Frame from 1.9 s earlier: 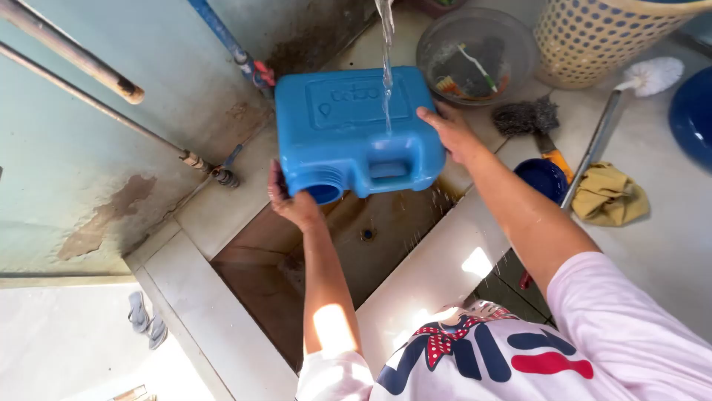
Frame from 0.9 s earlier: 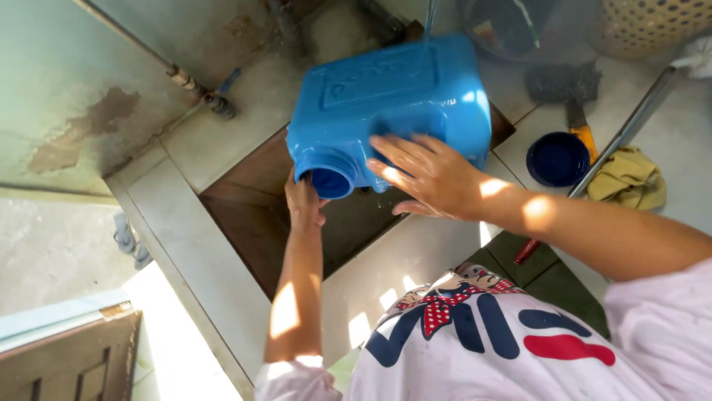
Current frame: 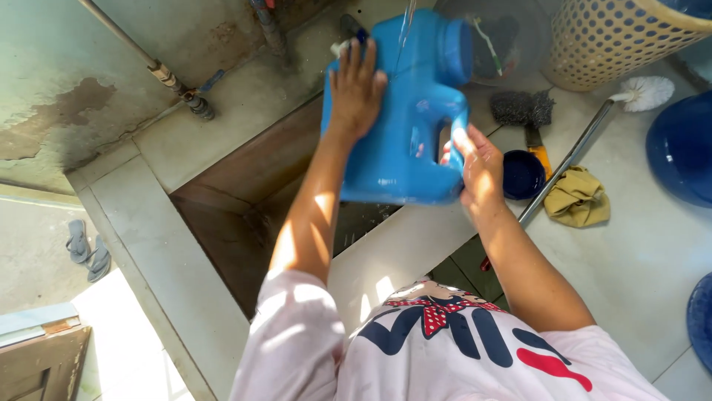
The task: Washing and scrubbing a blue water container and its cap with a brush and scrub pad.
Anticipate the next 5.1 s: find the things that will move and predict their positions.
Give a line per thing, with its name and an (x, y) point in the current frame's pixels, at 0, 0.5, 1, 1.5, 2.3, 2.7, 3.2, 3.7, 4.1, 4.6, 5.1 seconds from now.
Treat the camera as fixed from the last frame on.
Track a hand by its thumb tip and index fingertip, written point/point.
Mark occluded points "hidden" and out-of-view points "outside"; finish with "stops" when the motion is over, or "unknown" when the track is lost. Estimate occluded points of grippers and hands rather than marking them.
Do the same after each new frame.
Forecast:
blue plastic water container: (395, 111) (380, 136) (351, 156) (365, 153) (360, 162) (369, 149) (393, 157) (416, 173) (452, 182) (453, 157) (425, 155)
left hand: (386, 75)/(371, 42) (316, 130)/(302, 128) (294, 140)/(289, 147) (346, 175)/(319, 145) (338, 173)/(324, 158) (342, 162)/(326, 147) (363, 150)/(377, 138) (379, 127)/(366, 91) (387, 96)/(378, 63) (360, 94)/(336, 63) (322, 140)/(303, 109)
right hand: (454, 134)/(450, 122) (439, 159)/(434, 156) (391, 169)/(390, 173) (347, 155)/(341, 155) (415, 145)/(425, 142) (427, 132)/(423, 141) (448, 127)/(396, 131) (440, 135)/(412, 136) (472, 172)/(460, 152) (584, 194)/(526, 159) (538, 178)/(501, 167)

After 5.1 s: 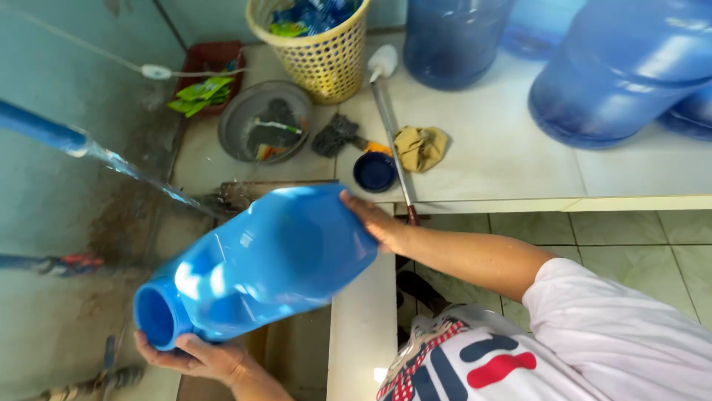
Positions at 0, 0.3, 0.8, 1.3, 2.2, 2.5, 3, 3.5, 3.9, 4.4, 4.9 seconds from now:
blue plastic water container: (267, 258) (253, 268) (254, 243) (191, 304) (279, 226) (289, 214) (298, 209) (288, 215) stops
left hand: (179, 338)/(144, 331) (165, 343)/(123, 334) (178, 336)/(172, 319) (209, 309)/(217, 275) (198, 229)/(173, 232) (219, 222)/(194, 229) (225, 221)/(194, 228) (218, 228)/(188, 241) (220, 230)/(193, 243) (217, 225)/(194, 240) (229, 223)/(205, 238)
right hand: (346, 195)/(330, 203) (339, 190)/(323, 187) (300, 191)/(302, 191) (184, 330)/(148, 261) (351, 202)/(329, 214) (361, 194)/(342, 195) (370, 196)/(354, 191) (364, 198)/(346, 194) (361, 200)/(345, 199) (355, 197)/(337, 201) (367, 194)/(347, 196)

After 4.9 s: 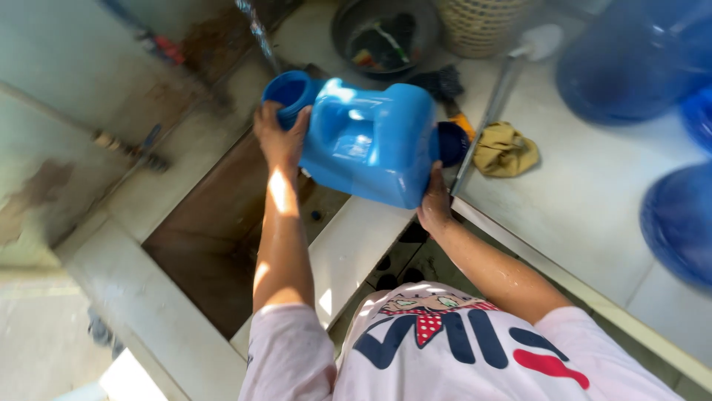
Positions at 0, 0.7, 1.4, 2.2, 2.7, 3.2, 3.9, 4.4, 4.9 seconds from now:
blue plastic water container: (362, 139) (362, 147) (346, 134) (334, 117) (310, 174) (294, 157) (366, 142) (368, 141) (362, 137)
left hand: (309, 109)/(283, 108) (309, 113)/(285, 116) (280, 94)/(261, 103) (257, 106)/(248, 115) (214, 205)/(242, 195) (219, 202)/(260, 188) (322, 84)/(312, 60) (322, 81)/(305, 63) (308, 80)/(295, 69)
right hand: (442, 165)/(422, 155) (447, 157)/(416, 154) (434, 145)/(404, 146) (446, 127)/(418, 135) (320, 162)/(353, 103) (270, 185)/(293, 106) (450, 171)/(420, 166) (452, 165)/(426, 161) (446, 155)/(421, 157)

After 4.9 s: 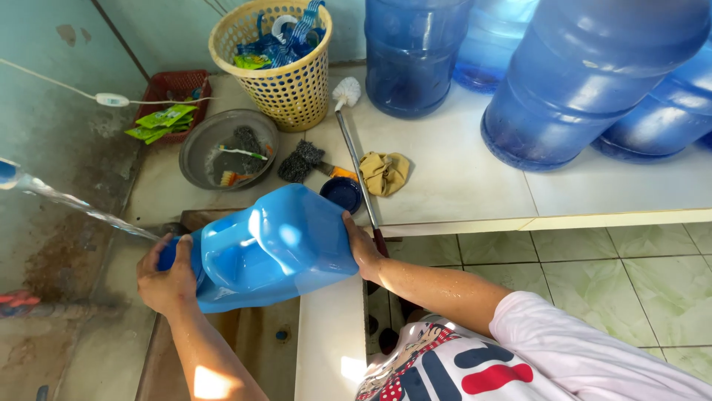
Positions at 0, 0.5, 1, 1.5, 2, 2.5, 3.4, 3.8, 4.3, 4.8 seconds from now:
blue plastic water container: (270, 248) (278, 247) (276, 248) (274, 247) (274, 250) (274, 249) (276, 247) (273, 249) (228, 306) (225, 297)
left hand: (187, 238)/(168, 237) (201, 225)/(177, 222) (201, 227)/(177, 225) (194, 230)/(173, 231) (195, 233)/(174, 233) (195, 233)/(173, 233) (195, 233)/(172, 232) (191, 241)/(168, 242) (125, 331)/(94, 337) (114, 322)/(82, 327)
right hand: (346, 213)/(329, 226) (355, 219)/(333, 227) (354, 218)/(332, 228) (350, 216)/(330, 226) (350, 216)/(327, 230) (350, 217)/(329, 227) (350, 215)/(332, 224) (348, 212)/(328, 221) (316, 228)/(300, 254) (319, 220)/(300, 235)

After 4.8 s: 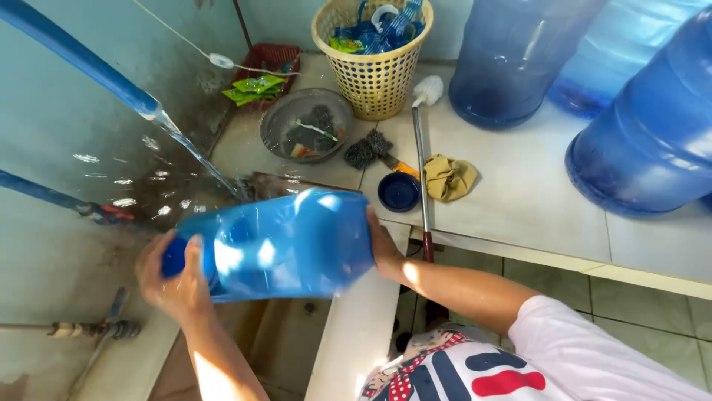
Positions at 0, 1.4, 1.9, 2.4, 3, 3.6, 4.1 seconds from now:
blue plastic water container: (278, 247) (247, 276) (268, 244) (303, 220) (326, 217) stops
left hand: (192, 239)/(169, 236) (258, 299)/(273, 221) (221, 260)/(244, 218) (238, 195)/(222, 193) (269, 211)/(243, 222) (265, 214)/(242, 219) (263, 214)/(242, 219)
right hand: (374, 203)/(352, 213) (235, 337)/(240, 254) (282, 281)/(287, 207) (369, 212)/(352, 222) (396, 207)/(377, 211) stops

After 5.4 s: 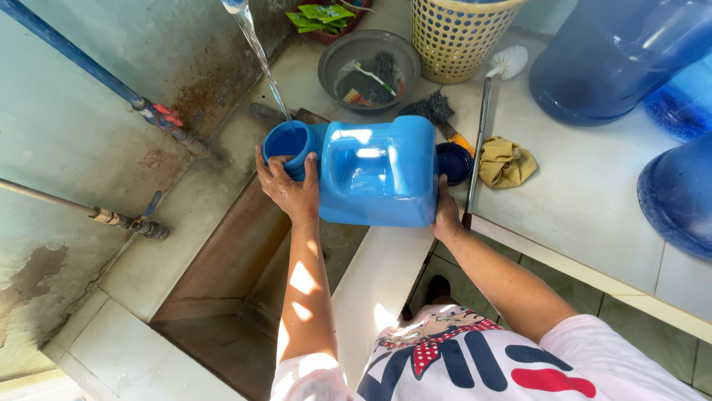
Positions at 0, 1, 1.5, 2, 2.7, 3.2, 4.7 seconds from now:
blue plastic water container: (367, 170) (366, 169) (367, 171) (368, 169) (366, 168) (321, 186) (292, 211)
left hand: (313, 155)/(290, 161) (311, 153)/(289, 160) (312, 153)/(289, 160) (313, 153)/(289, 160) (304, 165)/(287, 182) (247, 192)/(233, 207) (262, 216)/(276, 202)
right hand: (444, 177)/(423, 180) (445, 174)/(424, 179) (444, 174)/(420, 184) (445, 173)/(422, 183) (453, 164)/(416, 166) (434, 168)/(399, 166) (286, 273)/(295, 178)

